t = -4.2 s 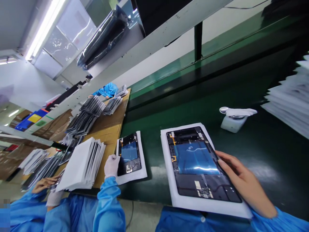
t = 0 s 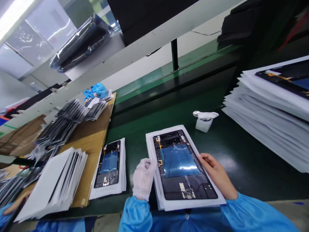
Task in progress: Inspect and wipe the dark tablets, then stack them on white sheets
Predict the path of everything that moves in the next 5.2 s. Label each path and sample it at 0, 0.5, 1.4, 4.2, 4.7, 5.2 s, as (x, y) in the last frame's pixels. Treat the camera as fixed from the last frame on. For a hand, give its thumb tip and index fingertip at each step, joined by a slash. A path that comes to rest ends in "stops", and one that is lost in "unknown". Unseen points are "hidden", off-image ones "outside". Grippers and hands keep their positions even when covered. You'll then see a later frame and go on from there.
dark tablet: (109, 164) (109, 164) (109, 166) hidden (124, 163) (175, 160)
white foam sheet: (109, 168) (109, 168) (110, 169) (178, 167) stops
left hand: (154, 163)/(151, 163) (155, 159)/(153, 165) (100, 161)/(97, 163) unknown

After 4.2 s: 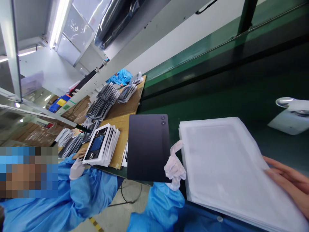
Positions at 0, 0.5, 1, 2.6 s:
dark tablet: hidden (152, 145) (220, 158) (222, 163)

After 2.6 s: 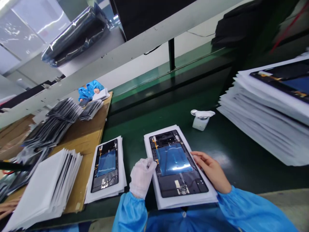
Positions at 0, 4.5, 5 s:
white wiping cloth: (205, 114) (133, 145) (121, 215)
right hand: (194, 156)/(190, 154) (131, 159)/(129, 161) (122, 209)/(126, 212)

